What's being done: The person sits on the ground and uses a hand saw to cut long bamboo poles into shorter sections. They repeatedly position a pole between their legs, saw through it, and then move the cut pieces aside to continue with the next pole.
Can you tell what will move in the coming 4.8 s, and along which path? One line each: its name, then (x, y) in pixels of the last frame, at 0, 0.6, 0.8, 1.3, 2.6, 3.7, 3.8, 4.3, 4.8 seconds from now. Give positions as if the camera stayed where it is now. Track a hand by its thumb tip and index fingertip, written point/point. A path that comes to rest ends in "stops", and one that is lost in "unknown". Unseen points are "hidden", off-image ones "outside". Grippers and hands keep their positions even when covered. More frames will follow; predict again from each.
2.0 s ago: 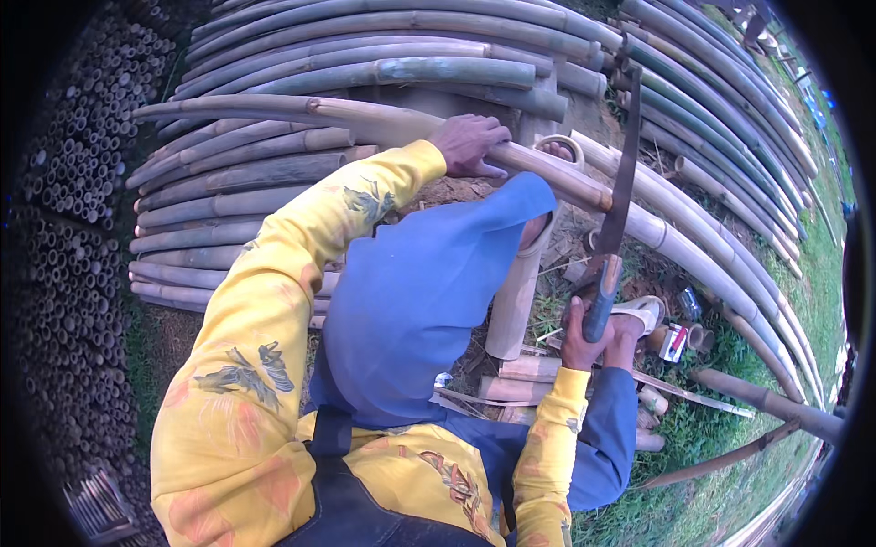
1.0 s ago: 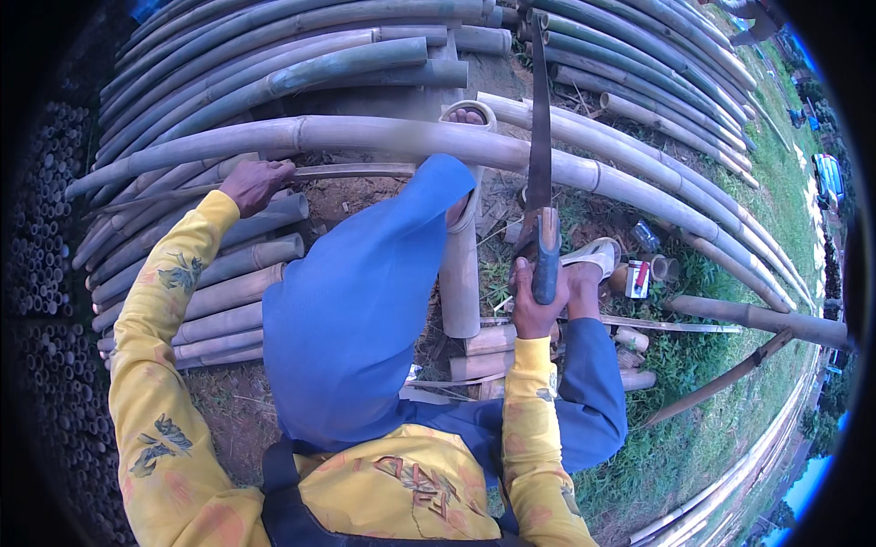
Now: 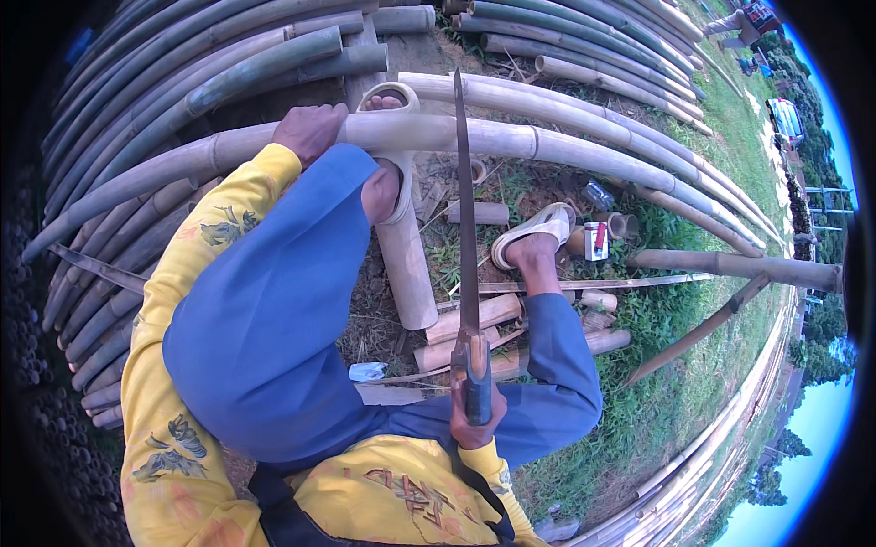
hand saw: (468, 267) (472, 226) (471, 165) (468, 165) (470, 247) (463, 197) (459, 223) (462, 224) (463, 242)
right hand: (457, 366)/(465, 356) (462, 325)/(468, 315) (459, 250)/(464, 254) (457, 254)/(463, 260) (464, 354)/(469, 338) (458, 305)/(465, 296) (455, 335)/(464, 321) (457, 333)/(463, 324) (456, 349)/(467, 334)

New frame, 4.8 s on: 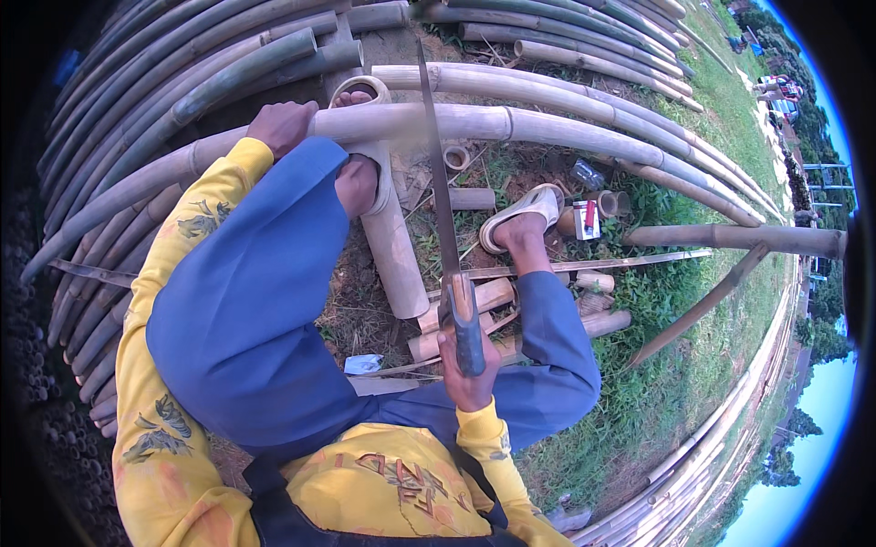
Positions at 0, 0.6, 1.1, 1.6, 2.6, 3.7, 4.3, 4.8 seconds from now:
hand saw: (445, 226) (449, 277) (446, 271) (447, 273) (449, 270) (441, 180) (444, 139) (439, 126)
long pale bamboo pole: (337, 126) (333, 130) (332, 128) (333, 129) (339, 127) (338, 125) (313, 126) (237, 144)
right hand: (444, 334)/(454, 318) (453, 387)/(463, 362) (451, 378)/(462, 354) (452, 385)/(461, 368) (445, 370)/(458, 350) (441, 280)/(452, 282) (437, 244)/(448, 256) (439, 228)/(451, 242)

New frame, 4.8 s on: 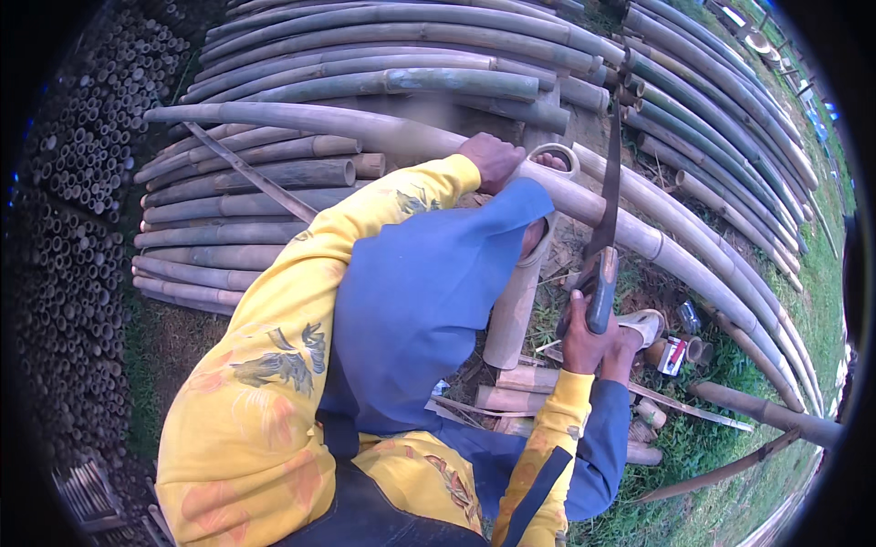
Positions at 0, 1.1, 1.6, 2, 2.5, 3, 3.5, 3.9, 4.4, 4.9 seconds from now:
hand saw: (606, 222) (596, 254) (596, 253) (597, 253) (595, 259) (593, 253) (580, 288) (599, 252) (592, 256) (586, 271)
long pale bamboo pole: (424, 141) (417, 144) (417, 144) (417, 144) (417, 144) (490, 168) (514, 177) (523, 174) (514, 173) (515, 174)
thin split bamboo strip: (274, 190) (259, 225) (257, 257) (256, 261) (267, 271) (255, 240) stops
left hand: (507, 174)/(504, 162) (328, 267)/(324, 235) (340, 308)/(313, 290) (359, 311)/(328, 297) (373, 302)/(339, 298) (475, 196)/(483, 163) (504, 170)/(503, 160) stops
right hand: (569, 304)/(572, 320) (561, 333)/(567, 338) (563, 334)/(568, 340) (563, 334)/(569, 340) (559, 336)/(564, 342) (557, 329)/(562, 337) (536, 373)/(546, 370) (556, 333)/(560, 338) (550, 340)/(557, 344) (541, 358)/(552, 358)

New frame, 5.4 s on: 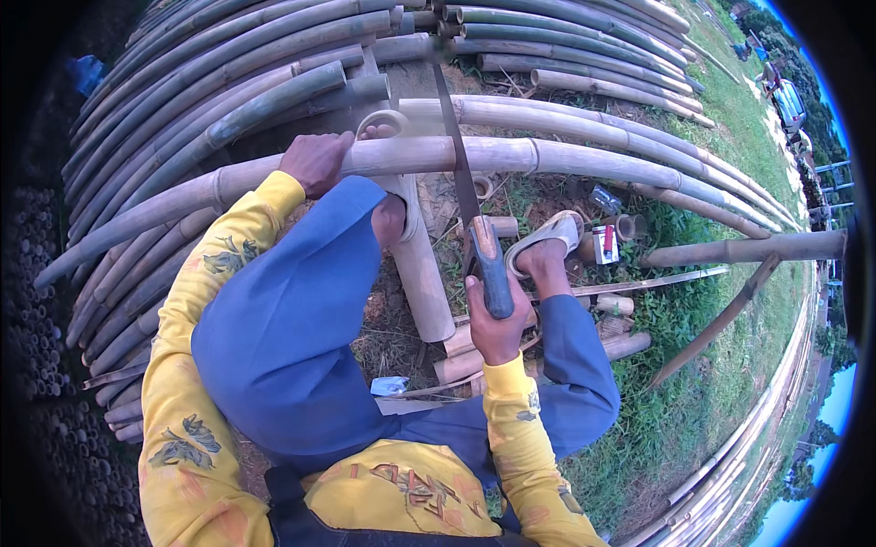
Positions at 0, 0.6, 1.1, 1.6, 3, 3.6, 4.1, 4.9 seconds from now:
hand saw: (465, 189) (465, 222) (467, 194) (467, 178) (466, 185) (462, 185) (473, 201) (464, 206)
right hand: (467, 277)/(478, 279) (470, 312)/(479, 310) (468, 282)/(475, 280) (464, 270)/(472, 268) (465, 282)/(472, 279) (456, 277)/(463, 274) (460, 287)/(466, 286) (461, 291)/(471, 291)

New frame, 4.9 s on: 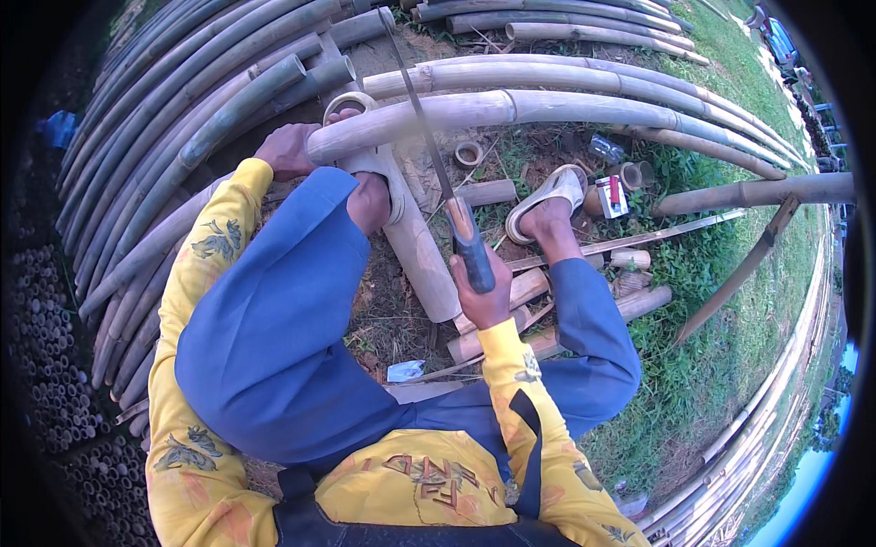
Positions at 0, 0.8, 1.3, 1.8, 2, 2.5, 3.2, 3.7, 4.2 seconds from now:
hand saw: (442, 175) (470, 296) (456, 263) (595, 253) (662, 403) (573, 421) hidden hidden hidden
long pale bamboo pole: (326, 142) (312, 149) (310, 152) (301, 146) (291, 140) (207, 113) (159, 210) (184, 201) (184, 201)
long pale bamboo pole: (564, 78) (564, 78) (564, 78) (564, 78) (564, 78) (564, 78) (564, 78) (547, 58) (623, 73)
left hand: (324, 173)/(321, 144) (319, 177)/(310, 148) (316, 178)/(309, 150) (315, 167)/(304, 142) (302, 157)/(290, 128) (236, 122)/(234, 79) (226, 170)/(211, 141) (373, 98)/(374, 65) (489, 100)/(486, 64)
right hand: (454, 265)/(465, 263) (474, 349)/(480, 339) (465, 324)/(469, 308) (582, 361)/(594, 358) (627, 435)/(635, 436) (554, 429)/(565, 429) (583, 415)/(596, 408) (589, 465)/(603, 458) (521, 451)/(534, 444)

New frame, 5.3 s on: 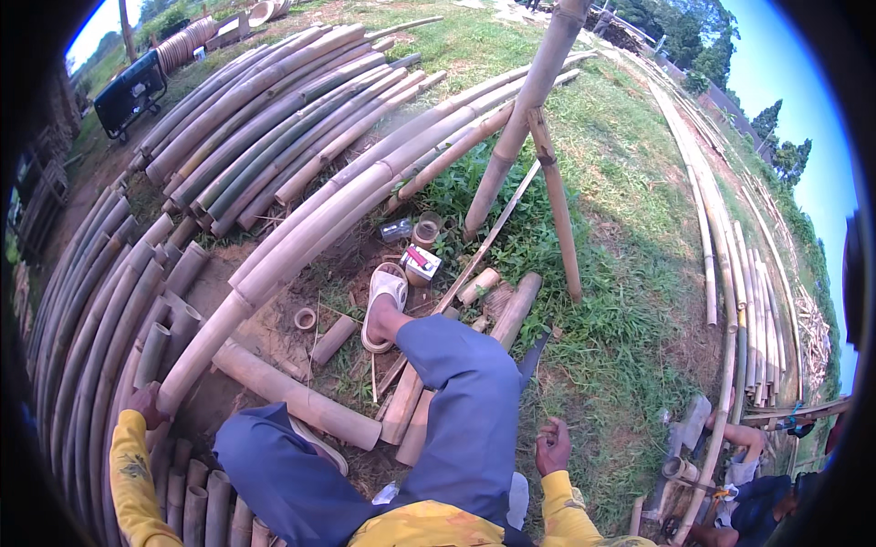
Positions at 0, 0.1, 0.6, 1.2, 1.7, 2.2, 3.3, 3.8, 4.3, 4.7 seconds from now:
long pale bamboo pole: (349, 198) (349, 226) (301, 256) (282, 282) (256, 281) (314, 248) (204, 365) (275, 289) (245, 301) (228, 342)
left hand: (175, 418)/(160, 386) (187, 432)/(172, 398) (296, 279)/(273, 248) (267, 314)/(255, 290) (137, 465)/(125, 436) (146, 466)/(141, 448) (167, 381)/(165, 368) (281, 305)/(261, 287) (189, 404)/(182, 384) (154, 481)/(142, 459)
right hand: (541, 436)/(549, 418) (543, 404)/(556, 387) (474, 372)/(501, 334) (493, 373)/(514, 339) (488, 366)/(508, 332) (478, 370)/(500, 334) (499, 345)/(523, 313) (500, 364)/(527, 328) (493, 360)/(517, 325) (495, 353)/(519, 316)

